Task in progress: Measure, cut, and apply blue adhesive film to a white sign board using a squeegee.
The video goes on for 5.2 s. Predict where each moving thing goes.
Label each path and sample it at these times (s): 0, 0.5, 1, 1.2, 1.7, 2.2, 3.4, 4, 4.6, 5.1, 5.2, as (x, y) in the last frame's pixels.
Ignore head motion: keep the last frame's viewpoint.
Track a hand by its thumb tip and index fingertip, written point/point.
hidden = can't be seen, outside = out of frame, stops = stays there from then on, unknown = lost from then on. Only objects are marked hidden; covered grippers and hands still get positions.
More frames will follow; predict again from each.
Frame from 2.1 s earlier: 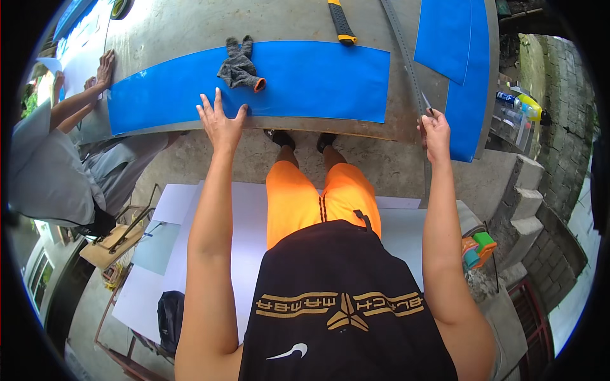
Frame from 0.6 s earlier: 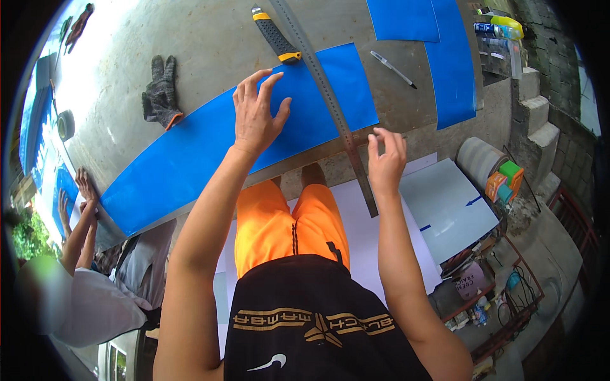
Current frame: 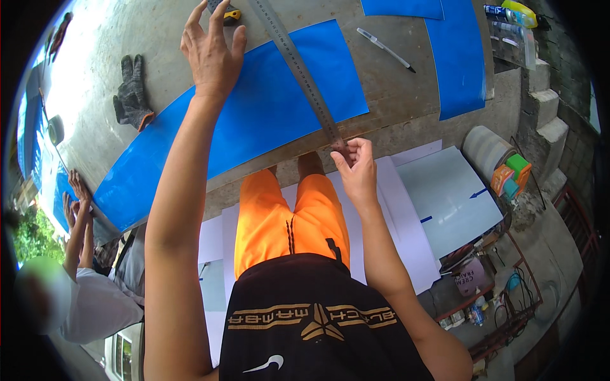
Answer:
long steel ruler: (305, 81) (308, 88) (317, 88) (317, 88) (317, 88) (317, 88) (312, 89) (315, 88) (315, 88) (320, 93) (320, 93)
clear ballpoint pen: (386, 50) (386, 50) (386, 50) (386, 50) (411, 81) (380, 144) (355, 142) (354, 145) (384, 87) (355, 154) (352, 156)
yellow and black utility knife: (222, 7) (220, 20) stops
left hand: (246, 27)/outside (306, 94)/(291, 43) (310, 95)/(290, 42) (310, 94)/(289, 42) (306, 87)/(283, 38) (313, 89)/(296, 39) stops
right hand: (337, 151)/(350, 143) (333, 168)/(341, 158) (359, 150)/(365, 141) (404, 78)/(409, 67) (403, 84)/(404, 82) (374, 145)/(366, 138) (338, 144)/(341, 147) (355, 142)/(354, 142) (386, 78)/(364, 66) (349, 156)/(348, 151) (343, 158)/(344, 155)

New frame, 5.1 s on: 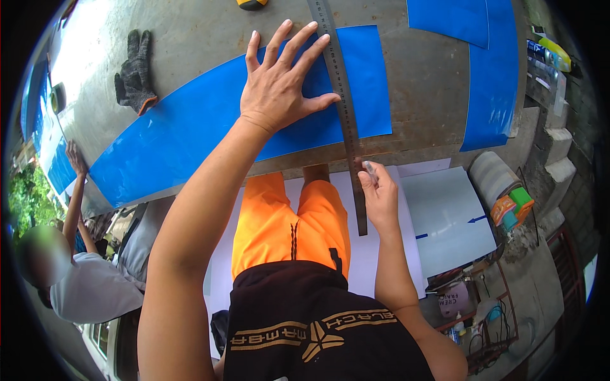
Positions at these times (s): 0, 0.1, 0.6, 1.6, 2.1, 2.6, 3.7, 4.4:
clear ballpoint pen: (372, 173) (368, 173) (368, 178) (369, 175) (369, 175) (370, 175) (423, 179) (400, 86)
right hand: (364, 171)/(364, 166) (357, 172)/(358, 168) (357, 180)/(359, 178) (356, 177)/(358, 171) (356, 177)/(358, 170) (356, 178)/(359, 170) (408, 168)/(398, 161) (359, 69)/(369, 61)

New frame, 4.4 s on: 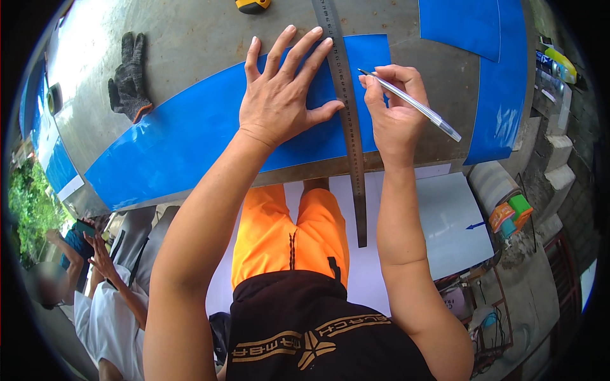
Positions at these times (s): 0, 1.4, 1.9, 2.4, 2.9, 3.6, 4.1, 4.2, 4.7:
clear ballpoint pen: (409, 101) (409, 88) (409, 87) (411, 88) (409, 94) (407, 82) stops
right hand: (367, 79)/(377, 71) (367, 68)/(373, 65) (365, 65)/(370, 63) (368, 68)/(373, 67) (367, 78)/(373, 74) (361, 61)/(369, 60) stops

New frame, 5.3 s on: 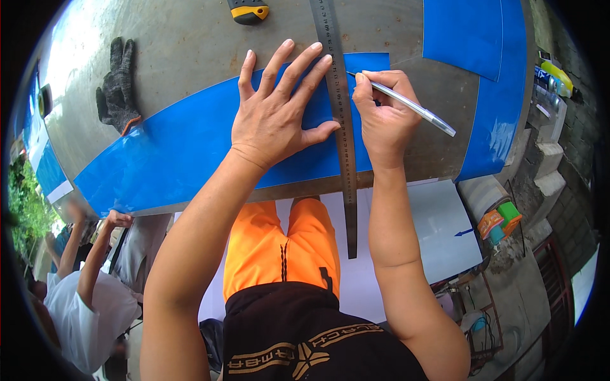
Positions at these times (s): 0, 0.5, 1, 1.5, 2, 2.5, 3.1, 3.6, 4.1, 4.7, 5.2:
clear ballpoint pen: (402, 100) (401, 100) (401, 100) (402, 99) (407, 98) (405, 87) (404, 88) (403, 88) (404, 87) (413, 83) (445, 180)
right hand: (357, 77)/(365, 78) (357, 77)/(363, 77) (356, 77)/(364, 78) (358, 77)/(364, 77) (362, 77)/(369, 77) (358, 67)/(365, 69) (357, 67)/(365, 69) (357, 67)/(364, 69) (357, 66)/(365, 68) (371, 62)/(377, 63) (429, 158)/(430, 154)

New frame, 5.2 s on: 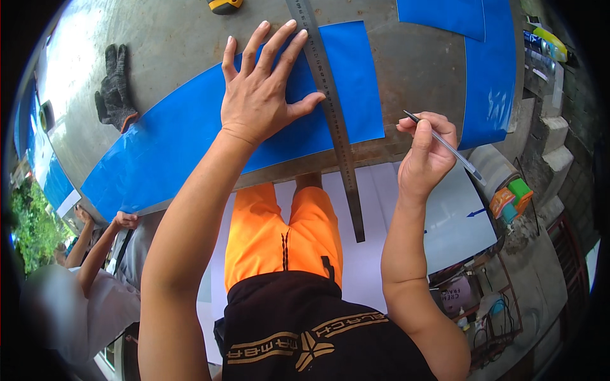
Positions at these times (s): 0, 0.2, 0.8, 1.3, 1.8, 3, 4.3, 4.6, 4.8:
clear ballpoint pen: (443, 144) (428, 177) (366, 163) (367, 164) (372, 163) (373, 161) (372, 159) (381, 161) (418, 188)
left hand: (322, 97)/(307, 36) (324, 94)/(307, 31) (311, 88)/(294, 25) stops
right hand: (423, 122)/(423, 118) (410, 157)/(408, 150) (361, 170)/(356, 164) (352, 167)/(352, 170) (349, 161)/(354, 166) (348, 158)/(358, 163) (348, 157)/(358, 163) (364, 161)/(367, 165) (411, 177)/(390, 166)

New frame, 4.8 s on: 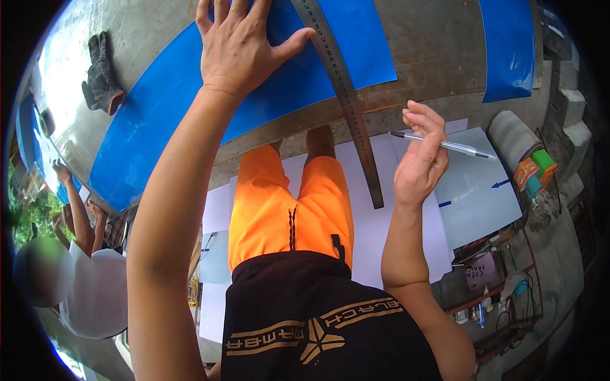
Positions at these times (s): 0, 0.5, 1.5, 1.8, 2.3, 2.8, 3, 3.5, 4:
clear ballpoint pen: (443, 145) (430, 104) (399, 111) (396, 106) hidden hidden hidden (396, 104) (396, 104)
right hand: (434, 131)/(408, 119) (445, 96)/(425, 77) (361, 87)/(371, 85) (358, 82)/(367, 81) unknown

